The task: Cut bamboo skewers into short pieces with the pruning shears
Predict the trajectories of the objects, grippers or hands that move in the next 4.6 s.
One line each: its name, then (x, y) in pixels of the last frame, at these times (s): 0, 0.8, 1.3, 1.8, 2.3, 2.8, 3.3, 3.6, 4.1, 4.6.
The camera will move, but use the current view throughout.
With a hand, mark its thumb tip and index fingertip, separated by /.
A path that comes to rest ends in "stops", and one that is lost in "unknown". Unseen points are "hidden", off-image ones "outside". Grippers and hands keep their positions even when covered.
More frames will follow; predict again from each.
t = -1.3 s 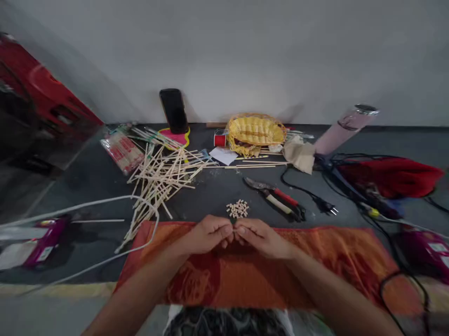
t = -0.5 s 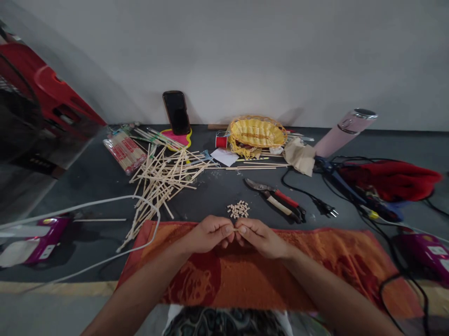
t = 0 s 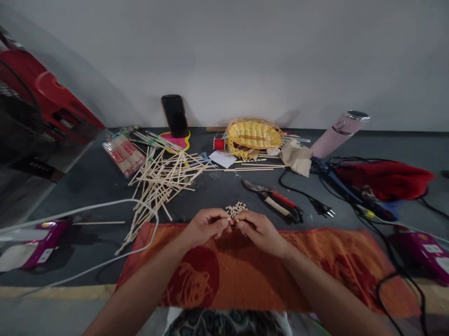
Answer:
red-handled pruning shears: (273, 200) (273, 200) (273, 200) (273, 200) (273, 200) (271, 196) (278, 191) (281, 197) (254, 203) (245, 207)
short bamboo skewer piece: (232, 220) (229, 217) (233, 224) (233, 227) (231, 226) (222, 208) (222, 207) (221, 206) (219, 205) (217, 207)
left hand: (229, 220)/(231, 224) (230, 219)/(231, 219) (232, 225)/(232, 226) (233, 227)/(232, 230) (234, 229)/(232, 230) (223, 210)/(220, 210) stops
right hand: (239, 223)/(234, 226) (244, 219)/(240, 219) (244, 217)/(240, 222) (238, 225)/(237, 230) (237, 226)/(234, 228) (272, 202)/(277, 196) (278, 193)/(277, 194) (278, 203)/(284, 202) (261, 215)/(252, 211) (256, 217)/(245, 210)

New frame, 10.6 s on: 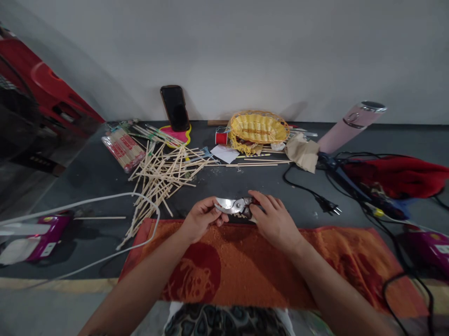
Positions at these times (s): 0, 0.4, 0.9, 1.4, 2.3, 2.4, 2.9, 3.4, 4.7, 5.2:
red-handled pruning shears: (248, 206) (247, 207) (261, 194) (248, 204) (248, 205) (248, 206) (267, 191) (250, 202) (256, 198) (253, 199)
right hand: (255, 212)/(250, 209) (257, 215)/(249, 211) (261, 204)/(258, 198) (258, 215)/(249, 208) (256, 212)/(251, 211) (256, 212)/(250, 212) (265, 200)/(265, 198) (261, 212)/(252, 207) (263, 210)/(255, 203) (263, 213)/(251, 203)

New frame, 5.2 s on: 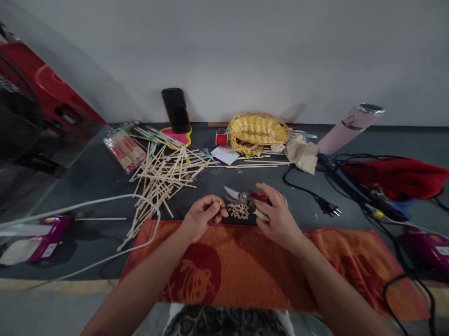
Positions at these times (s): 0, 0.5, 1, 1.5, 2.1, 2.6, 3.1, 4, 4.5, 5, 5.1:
red-handled pruning shears: (253, 200) (248, 205) (247, 205) (247, 205) (247, 206) (246, 206) (255, 198) (249, 205) stops

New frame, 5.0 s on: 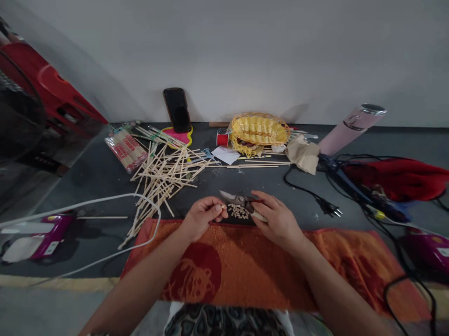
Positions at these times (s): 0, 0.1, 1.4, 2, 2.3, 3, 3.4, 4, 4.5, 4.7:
red-handled pruning shears: (250, 204) (250, 204) (247, 205) (247, 205) (247, 204) (248, 204) (255, 197) (267, 192) (271, 195) (271, 195)
short bamboo skewer piece: (223, 206) (223, 206) (216, 207) (216, 204) (216, 205) (217, 205) (221, 206) (224, 207) (236, 218) (236, 220)
left hand: (222, 206)/(224, 209) (222, 206)/(224, 209) (221, 208)/(222, 212) (220, 204)/(220, 207) (220, 206)/(220, 207) (221, 205)/(221, 208) (222, 206)/(222, 208) (223, 207)/(225, 205) (234, 219)/(235, 220) (234, 220)/(235, 222)
right hand: (257, 214)/(251, 209) (255, 215)/(250, 209) (257, 217)/(247, 207) (260, 216)/(249, 207) (259, 215)/(249, 205) (261, 212)/(250, 206) (263, 209)/(256, 201) (268, 199)/(263, 192) (244, 220)/(238, 219) (242, 221)/(237, 223)

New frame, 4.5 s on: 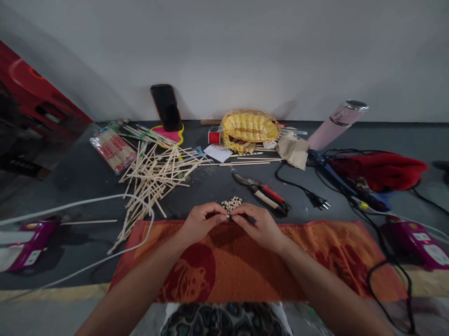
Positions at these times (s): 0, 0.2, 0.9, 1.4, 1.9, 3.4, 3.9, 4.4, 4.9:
short bamboo skewer piece: (228, 216) (228, 218) (227, 214) (219, 203) (219, 202) (223, 207) (225, 211) stops
left hand: (226, 217)/(227, 217) (227, 218)/(228, 219) (226, 215)/(228, 217) (217, 204)/(220, 201) (217, 204)/(220, 199) (221, 207)/(225, 204) (225, 210)/(227, 209) (226, 213)/(228, 213) (227, 214)/(229, 217)
right hand: (236, 218)/(230, 216) (234, 218)/(229, 220) (244, 208)/(244, 217) (251, 208)/(236, 204) (245, 207)/(240, 205) (231, 210)/(229, 212) (232, 210)/(229, 211) stops

